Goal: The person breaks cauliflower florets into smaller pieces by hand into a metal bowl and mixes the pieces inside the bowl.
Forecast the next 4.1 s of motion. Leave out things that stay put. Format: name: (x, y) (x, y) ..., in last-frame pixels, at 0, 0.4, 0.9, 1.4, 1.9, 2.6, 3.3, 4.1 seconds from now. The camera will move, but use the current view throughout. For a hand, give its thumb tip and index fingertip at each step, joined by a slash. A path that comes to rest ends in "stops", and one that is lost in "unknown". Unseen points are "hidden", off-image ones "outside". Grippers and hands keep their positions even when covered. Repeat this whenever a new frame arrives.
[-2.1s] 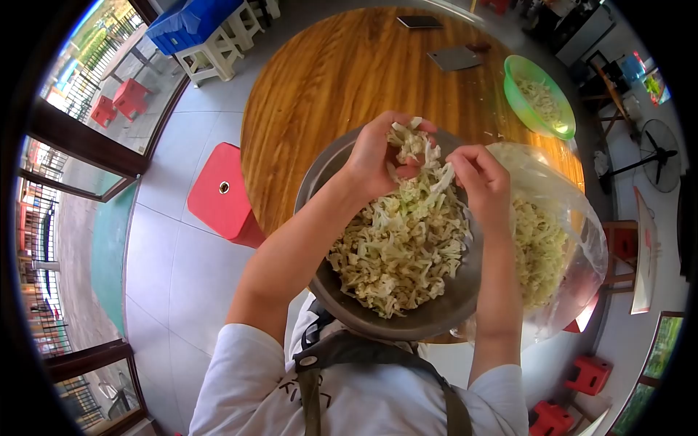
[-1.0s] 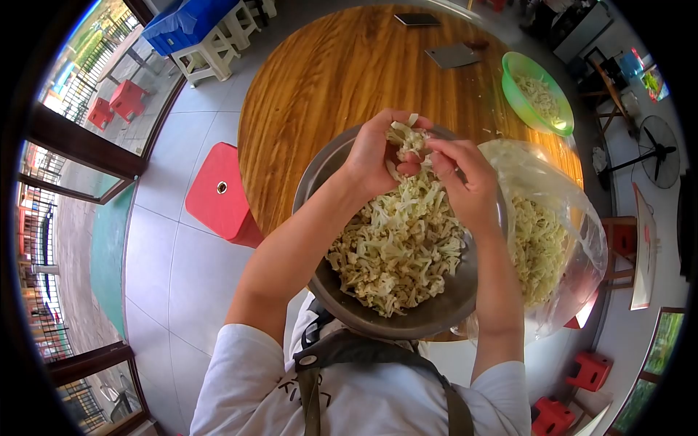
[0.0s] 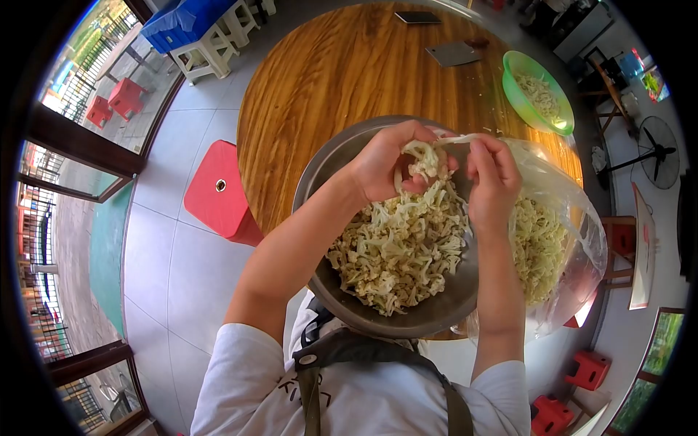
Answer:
handful of cauliflower florets: (423, 157) (414, 145) (420, 166) (416, 151) (417, 148) (404, 133) (423, 158) (427, 145)
left hand: (429, 133)/(453, 143) (414, 115)/(438, 133) (435, 125)/(441, 161) (416, 121)/(434, 135) (417, 114)/(433, 132) (400, 109)/(423, 116) (431, 127)/(444, 148) (418, 114)/(437, 137)
right hand: (476, 145)/(472, 139) (466, 144)/(464, 147) (429, 168)/(435, 152) (454, 148)/(458, 134) (459, 147)/(461, 137) (455, 151)/(454, 149) (475, 142)/(471, 134) (459, 148)/(455, 139)

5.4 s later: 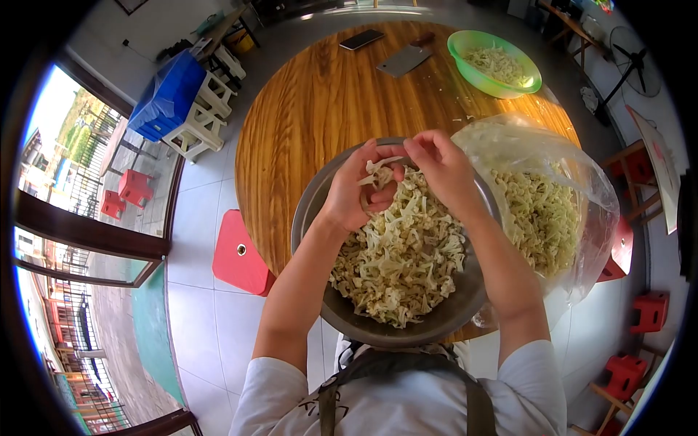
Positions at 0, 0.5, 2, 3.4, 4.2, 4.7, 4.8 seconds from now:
handful of cauliflower florets: (378, 173) (377, 176) (368, 183) (367, 176) (367, 172) (374, 173) (376, 177)
left hand: (369, 143)/(403, 153) (368, 142)/(400, 146) (338, 139)/(394, 167) (335, 138)/(386, 155) (365, 154)/(385, 153) (363, 145)/(386, 157) (372, 149)/(392, 168)
right hand: (412, 143)/(412, 147) (401, 155)/(393, 152) outside (380, 170)/(380, 161) (421, 141)/(412, 139) (382, 178)/(384, 158) (380, 184)/(383, 166)

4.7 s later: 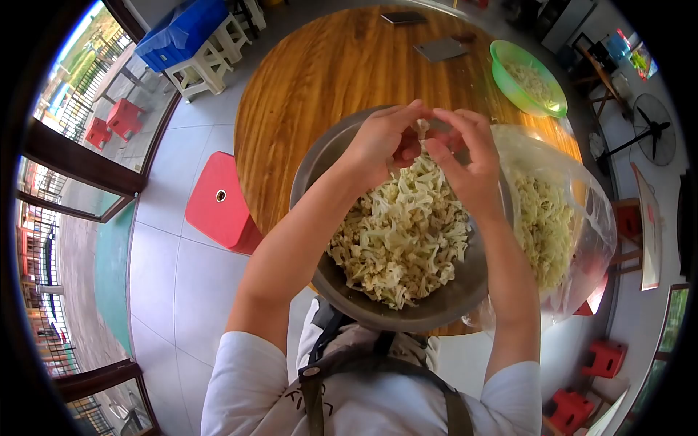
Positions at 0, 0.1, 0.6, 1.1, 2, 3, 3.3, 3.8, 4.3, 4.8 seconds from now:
handful of cauliflower florets: (421, 131) (421, 135) (421, 156) hidden hidden hidden hidden hidden hidden hidden
handful of cauliflower florets: hidden hidden hidden hidden hidden (431, 144) (417, 132) (418, 135) (426, 137) (427, 143)
left hand: (415, 100)/(433, 120) (424, 106)/(437, 133) (388, 93)/(420, 122) (455, 152)/(450, 162) (420, 280)/(441, 268) (438, 121)/(458, 125) (425, 104)/(439, 115) (425, 113)/(433, 114) (435, 119)/(440, 126) (437, 125)/(441, 131)
right hand: (433, 136)/(440, 117) (424, 144)/(432, 126) (406, 162)/(414, 139) (421, 159)/(426, 151) (418, 153)/(423, 151) (472, 112)/(443, 121) (454, 122)/(439, 123) (479, 111)/(458, 124) (478, 114)/(463, 139) (445, 132)/(439, 120)

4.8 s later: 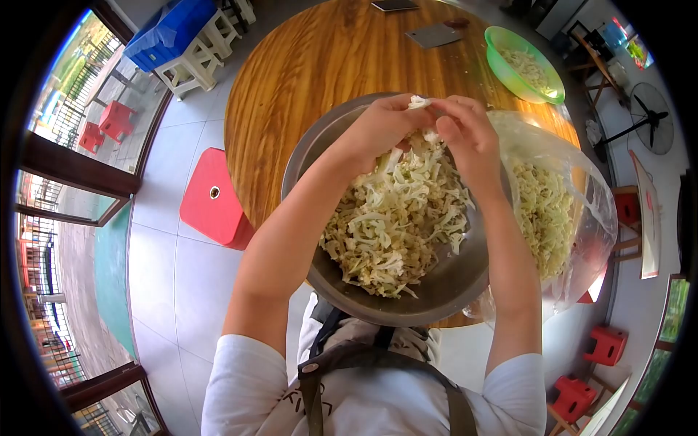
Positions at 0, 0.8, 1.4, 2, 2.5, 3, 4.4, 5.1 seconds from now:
handful of cauliflower florets: (421, 131) (414, 122) (415, 125) (418, 125) (408, 123) (407, 126) (403, 120) (415, 119)
left hand: (430, 111)/(435, 118) (410, 95)/(424, 101) (421, 98)/(423, 111) (422, 98)/(427, 106) (411, 95)/(420, 102) (415, 100)/(423, 107) (389, 91)/(408, 96) (410, 88)/(412, 103)
right hand: (439, 119)/(433, 106) (437, 113)/(442, 108) (458, 104)/(453, 113) (437, 114)/(434, 108) (427, 118)/(427, 106) (454, 109)/(449, 108) (424, 124)/(417, 115) (466, 101)/(455, 112)

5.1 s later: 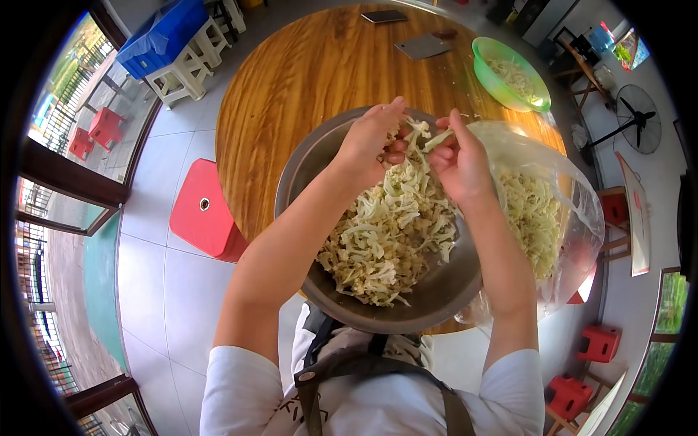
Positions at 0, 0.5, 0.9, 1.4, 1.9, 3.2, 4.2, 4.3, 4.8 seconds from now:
handful of cauliflower florets: (406, 133) (399, 131) (394, 127) (391, 128) (390, 126) (394, 133) (392, 137) (394, 134) (392, 129)
left hand: (401, 102)/(403, 117) (392, 94)/(401, 115) (387, 94)/(398, 116) (391, 102)/(405, 111) (387, 95)/(406, 110) (406, 102)/(422, 110) (392, 109)/(409, 116) (394, 106)/(409, 119) (396, 94)/(410, 121)
right hand: (455, 115)/(444, 125) (443, 120)/(440, 131) (430, 128)/(439, 120) (440, 127)/(439, 115) (462, 117)/(456, 112) (474, 112)/(463, 114) (439, 126)/(432, 129) (441, 123)/(431, 128) (506, 116)/(491, 157)

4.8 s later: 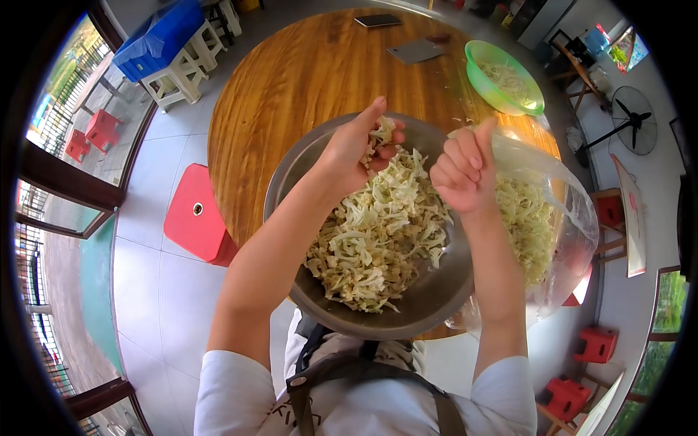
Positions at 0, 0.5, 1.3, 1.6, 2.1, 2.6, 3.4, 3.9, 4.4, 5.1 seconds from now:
handful of cauliflower florets: (380, 136) (380, 134) (379, 134) (379, 135) (378, 138) (386, 129) hidden hidden hidden (391, 151)
left hand: (382, 101)/(397, 128) (380, 93)/(400, 126) (382, 93)/(398, 126) (384, 95)/(400, 126) (386, 112)/(399, 125) (415, 133)/(420, 126) (414, 151)/(426, 140) (415, 153)/(433, 137) (418, 152)/(397, 175) (401, 126)/(409, 139)
right hand: (495, 121)/(479, 164) (445, 144)/(436, 104) (437, 139)/(428, 117) (444, 131)/(427, 120) (437, 134)/(422, 128) (458, 124)/(460, 180) (438, 144)/(446, 215) (438, 141)/(438, 212) (477, 113)/(442, 130) (408, 144)/(408, 132)

